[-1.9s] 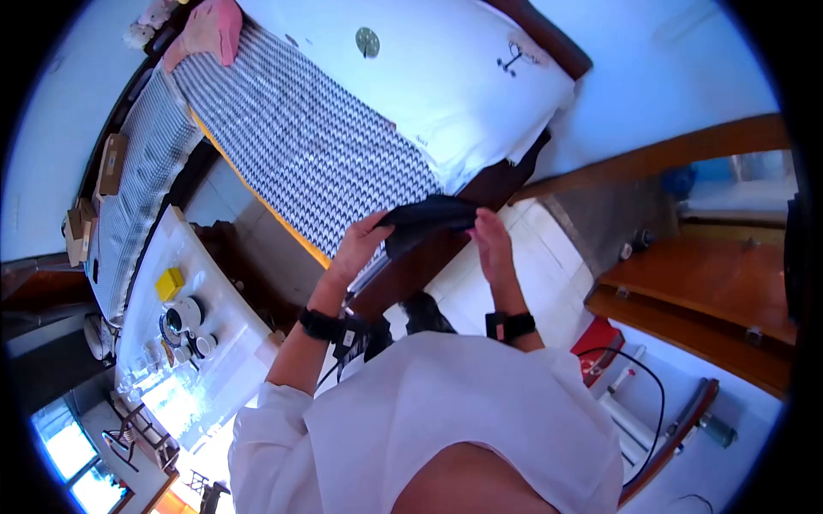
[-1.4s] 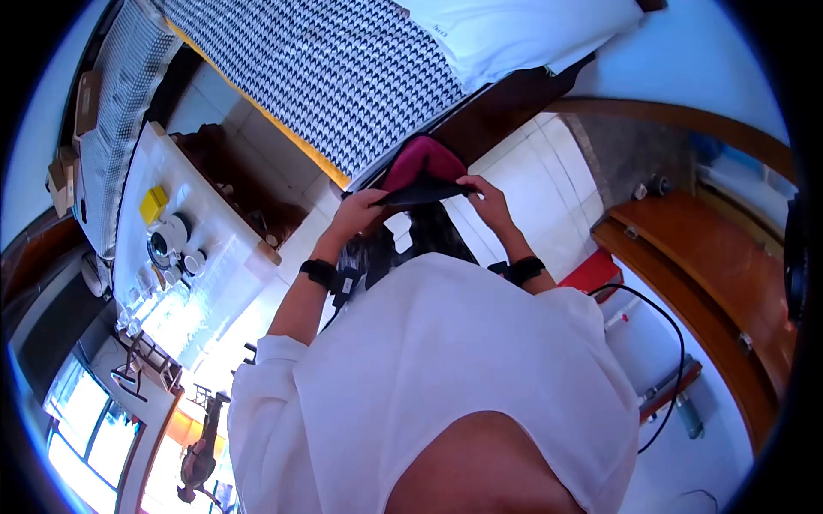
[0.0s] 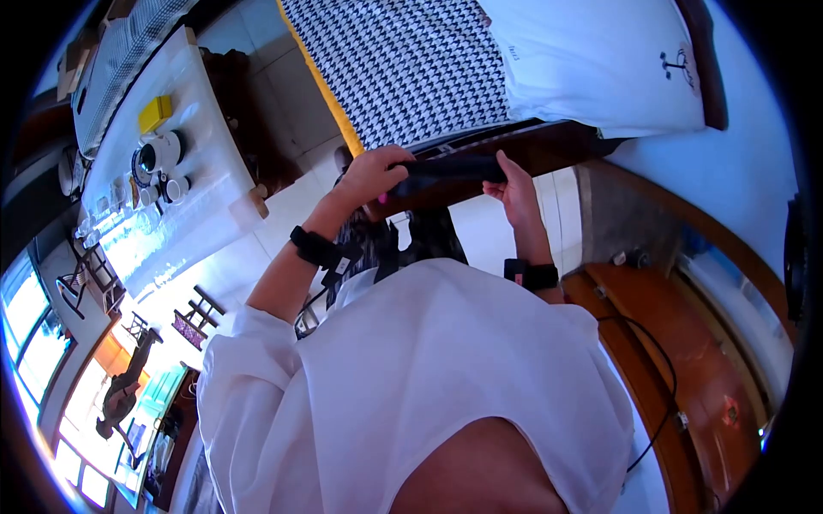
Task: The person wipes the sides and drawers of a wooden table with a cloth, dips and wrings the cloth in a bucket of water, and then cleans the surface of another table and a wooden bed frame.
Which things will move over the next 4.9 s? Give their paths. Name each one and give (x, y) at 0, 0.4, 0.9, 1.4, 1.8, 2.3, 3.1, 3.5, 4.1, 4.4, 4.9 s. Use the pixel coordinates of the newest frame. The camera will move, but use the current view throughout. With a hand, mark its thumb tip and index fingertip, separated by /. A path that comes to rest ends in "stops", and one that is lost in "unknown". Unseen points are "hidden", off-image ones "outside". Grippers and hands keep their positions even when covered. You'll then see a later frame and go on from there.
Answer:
dark cloth with pink inner side: (444, 172) (426, 155) (408, 153) (474, 138) (431, 164) (428, 150) (364, 182) (410, 161) (479, 113) (428, 141) (514, 117)
left hand: (403, 168)/(411, 161) (378, 157)/(379, 150) (399, 173)/(394, 145) (333, 174)/(334, 159) (359, 176)/(361, 182) (300, 195)/(323, 195) (283, 207)/(304, 206) (294, 198)/(315, 201) (361, 159)/(360, 156) (365, 160)/(359, 153) (375, 161)/(374, 153)
right hand: (504, 153)/(492, 157) (484, 144)/(483, 139) (457, 169)/(449, 158) (493, 124)/(484, 121) (434, 174)/(423, 154) (417, 155)/(427, 148) (357, 189)/(364, 184) (404, 167)/(407, 159) (473, 107)/(478, 104) (441, 150)/(430, 148) (515, 124)/(508, 122)

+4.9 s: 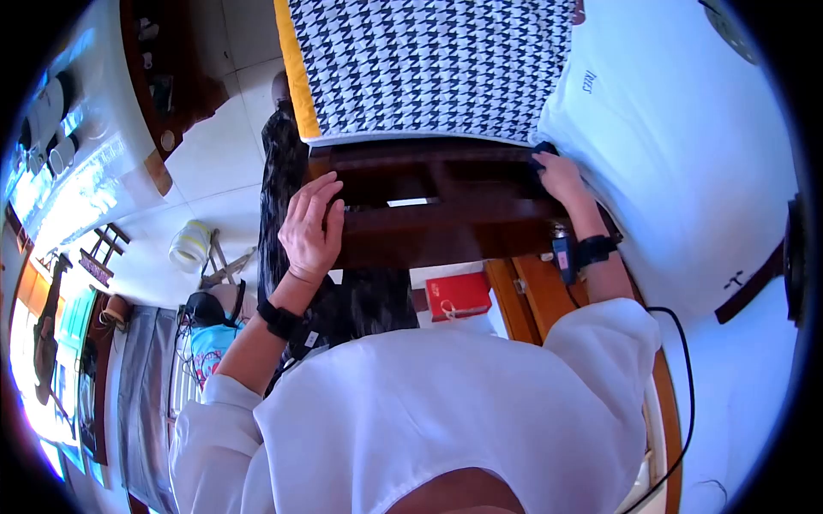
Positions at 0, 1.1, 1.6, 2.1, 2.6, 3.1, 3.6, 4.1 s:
dark cloth with pink inner side: (543, 157) (486, 187) (460, 180) (489, 276) (540, 259) (530, 248) (405, 275) (500, 221)
left hand: (337, 200)/(338, 185) (341, 203)/(343, 188) (345, 205)/(349, 194) (353, 197)/(351, 170) (227, 184)/(229, 150) (466, 238)/(473, 182) (580, 250)/(598, 220) (575, 244)/(601, 219)
right hand: (539, 168)/(530, 155) (496, 184)/(489, 181) (479, 184)/(476, 181) (479, 290)/(495, 279) (506, 244)/(529, 240) (493, 255)/(510, 247) (380, 298)/(387, 295) (491, 228)/(505, 215)

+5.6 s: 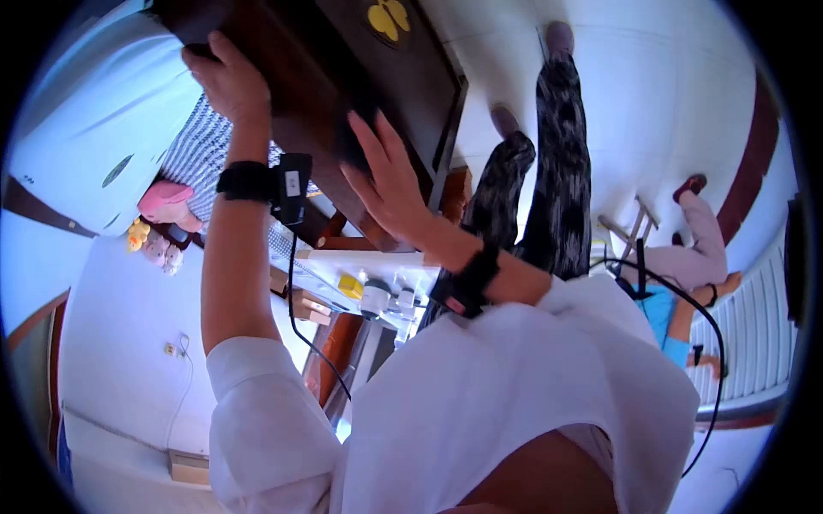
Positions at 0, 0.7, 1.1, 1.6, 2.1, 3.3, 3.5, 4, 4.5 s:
dark cloth with pink inner side: (359, 139) (413, 180) (412, 160) (391, 152) (399, 133) (424, 139) (430, 108) (448, 136) (461, 102)
left hand: (216, 39)/(186, 49) (217, 37)/(190, 46) (217, 38)/(187, 47) (215, 39)/(184, 51) (213, 37)/(184, 48) (215, 40)/(183, 53) (226, 41)/(185, 44) (214, 72)/(192, 65) (229, 94)/(204, 84)
right hand: (349, 160)/(352, 117) (422, 193)/(417, 175) (427, 167)/(411, 153) (407, 164)/(385, 156) (419, 135)/(401, 125) (435, 136)/(439, 119) (437, 109)/(440, 97) (452, 129)/(462, 130) (456, 102)/(463, 102)

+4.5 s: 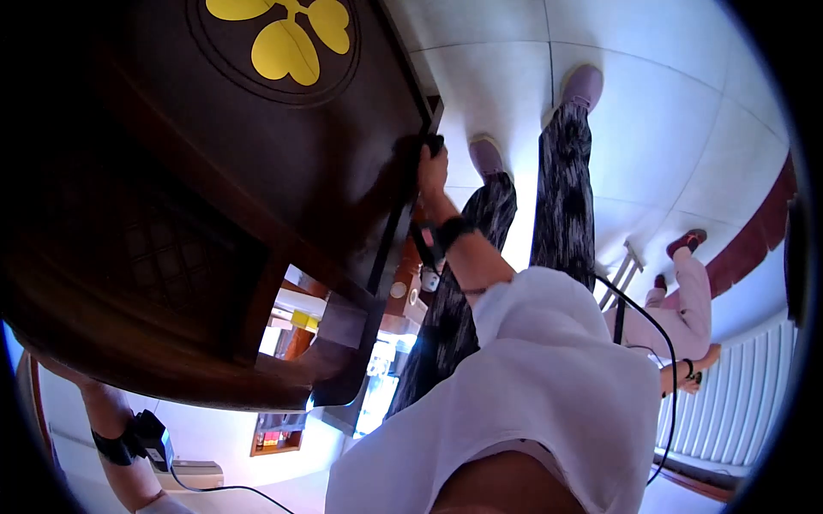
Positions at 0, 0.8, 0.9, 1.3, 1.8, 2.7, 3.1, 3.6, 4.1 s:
dark cloth with pink inner side: (431, 145) (414, 89) (403, 85) outside (410, 78) hidden hidden (156, 84) (444, 91)
left hand: (74, 280)/(49, 264) (93, 340)/(61, 312) (94, 350)/(61, 321) (101, 370)/(66, 337) (95, 358)/(63, 323) (74, 337)/(51, 296) (65, 335)/(43, 290) (50, 330)/(29, 280) unknown
right hand: (423, 148)/(434, 144) (417, 97)/(423, 83) (411, 92)/(415, 76) outside (417, 84)/(415, 69) unknown

